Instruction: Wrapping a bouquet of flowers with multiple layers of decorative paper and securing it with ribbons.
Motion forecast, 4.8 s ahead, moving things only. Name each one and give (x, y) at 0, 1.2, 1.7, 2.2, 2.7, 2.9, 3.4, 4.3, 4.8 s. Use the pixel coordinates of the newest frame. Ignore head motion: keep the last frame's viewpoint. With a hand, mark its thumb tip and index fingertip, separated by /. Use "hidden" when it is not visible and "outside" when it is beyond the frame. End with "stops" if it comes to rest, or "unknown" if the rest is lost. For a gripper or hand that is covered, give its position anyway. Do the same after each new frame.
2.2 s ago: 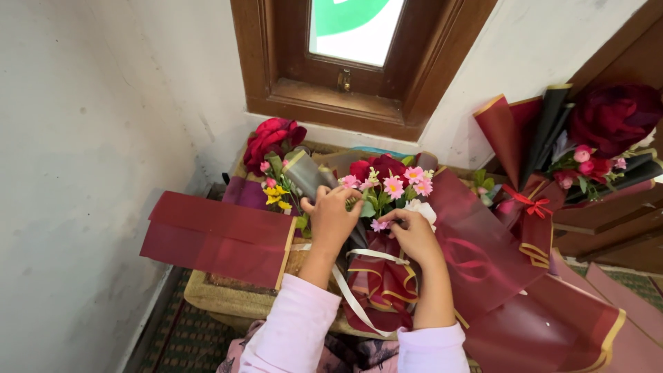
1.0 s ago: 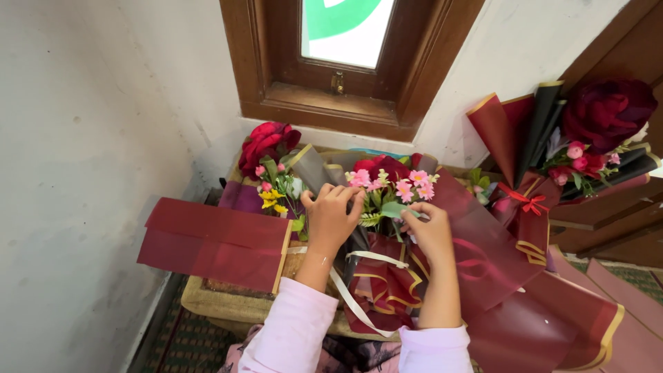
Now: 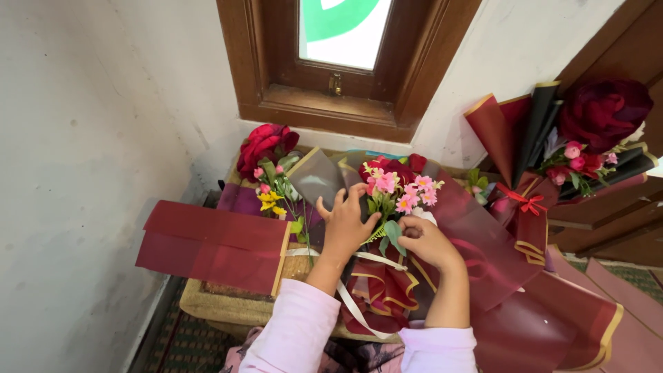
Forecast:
left hand: (380, 218)/(365, 191) (381, 222)/(384, 204) (362, 219)/(381, 204) (375, 213)/(367, 175) (372, 220)/(385, 220) (370, 219)/(389, 225) (361, 217)/(372, 213) (375, 230)/(379, 209) (372, 225)/(375, 198)
right hand: (397, 242)/(399, 238) (404, 215)/(395, 211) (401, 233)/(387, 211) (404, 235)/(391, 220) (410, 212)/(401, 194) (407, 230)/(390, 200) (398, 243)/(403, 209) (407, 241)/(406, 208) (415, 227)/(412, 196)

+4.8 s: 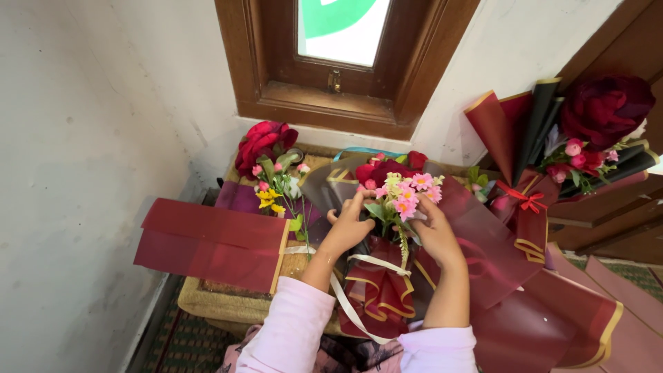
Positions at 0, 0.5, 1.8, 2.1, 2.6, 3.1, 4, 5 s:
left hand: (372, 224)/(375, 196) (362, 214)/(366, 180) (381, 211)/(375, 207) (399, 224)/(395, 204) (402, 230)/(394, 224) (390, 222)/(384, 217) (375, 211)/(365, 172) (356, 217)/(375, 201)
right hand: (415, 225)/(412, 194) (409, 218)/(399, 201) (437, 205)/(430, 196) (451, 211)/(444, 201) (428, 207)/(427, 201) (394, 216)/(399, 202) (380, 255)/(381, 251) (393, 210)/(391, 185)

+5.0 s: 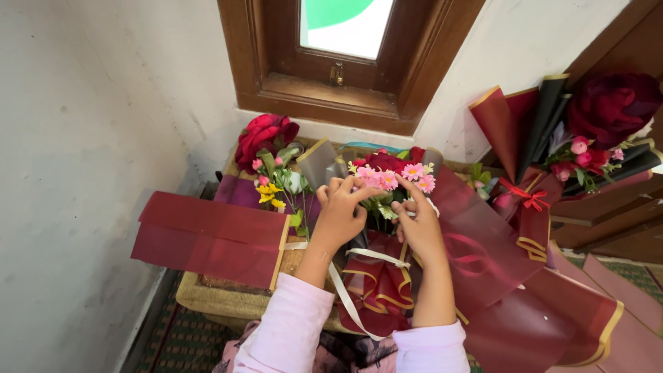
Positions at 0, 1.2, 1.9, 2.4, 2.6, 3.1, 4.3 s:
left hand: (360, 212)/(379, 196) (365, 200)/(365, 192) (372, 212)/(375, 217) (364, 203)/(369, 167) (363, 204)/(373, 185) (357, 205)/(372, 211) (396, 208)/(396, 199)
right hand: (398, 205)/(396, 180) (397, 225)/(377, 214) (393, 224)/(380, 202) (397, 210)/(396, 177) (406, 208)/(399, 180) (393, 217)/(377, 205) (427, 200)/(418, 181)

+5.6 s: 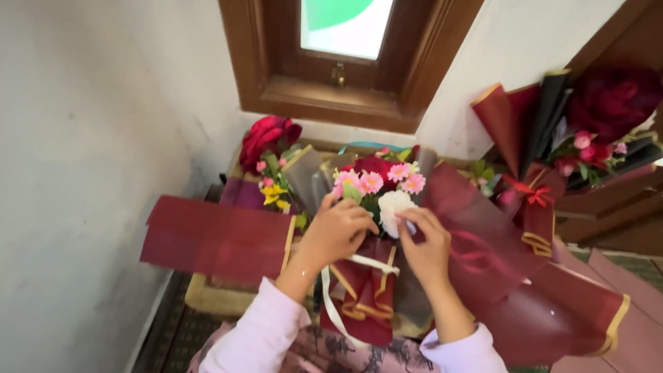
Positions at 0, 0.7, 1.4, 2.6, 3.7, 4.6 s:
flower bouquet in grey and maroon wrap with white ribbon: (368, 218) (369, 226) (364, 192) (383, 177) (373, 168) (379, 169)
left hand: (365, 229)/(367, 232) (354, 251)/(331, 260) (358, 229)/(330, 212) (363, 234)/(353, 197) (354, 228)/(346, 200) (307, 262)/(307, 240)
right hand: (398, 221)/(395, 215) (391, 242)/(407, 240) (393, 211)/(411, 195) (461, 187)/(480, 178) (398, 201)/(389, 197) (417, 207)/(426, 174)

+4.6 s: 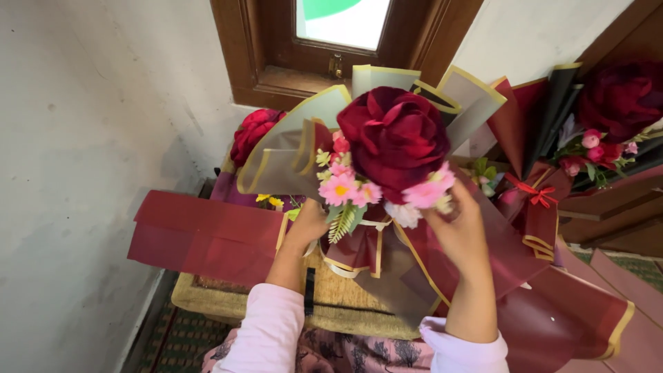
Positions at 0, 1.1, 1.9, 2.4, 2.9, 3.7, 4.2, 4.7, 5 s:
flower bouquet in grey and maroon wrap with white ribbon: (378, 169) (371, 179) (379, 184) (379, 184) (382, 181) (384, 189) (391, 184) (395, 184) (397, 177)
left hand: (300, 264)/(301, 241) (329, 216)/(334, 208) (308, 234)/(313, 222) (285, 247)/(291, 233) (280, 248)/(287, 232) (280, 218)/(291, 196) (400, 199)/(393, 164) (386, 193)/(385, 188) (388, 192)/(387, 187)
right hand: (418, 211)/(428, 175) (439, 197)/(465, 170) (429, 194)/(436, 183) (436, 197)/(450, 178) (417, 246)/(428, 183) (415, 210)/(438, 203) (414, 216)/(439, 209) (459, 202)/(452, 195) (457, 211)/(458, 190)

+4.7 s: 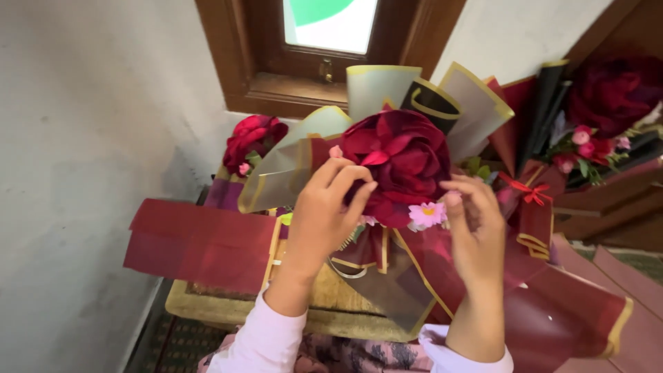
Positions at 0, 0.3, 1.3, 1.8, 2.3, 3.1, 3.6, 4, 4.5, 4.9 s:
flower bouquet in grey and maroon wrap with white ribbon: (383, 178) (385, 172) (366, 159) (365, 165) (364, 163) (360, 166) (353, 169) (350, 166) (357, 176) (341, 194)
left hand: (375, 187)/(372, 181) (376, 186)/(375, 180) (398, 226)/(406, 207) (393, 223)/(397, 207) (387, 220)/(388, 209) (383, 217)/(386, 212) (370, 219)/(374, 208) (366, 218)/(368, 204) (332, 218)/(337, 209) (336, 200)/(337, 196)
right hand: (446, 193)/(440, 188) (446, 203)/(446, 183) (408, 233)/(409, 223) (411, 225)/(416, 209) (406, 226)/(408, 218) (403, 229)/(402, 223) (407, 238)/(423, 185) (373, 225)/(406, 191) (401, 230)/(421, 205) (385, 239)/(394, 224)

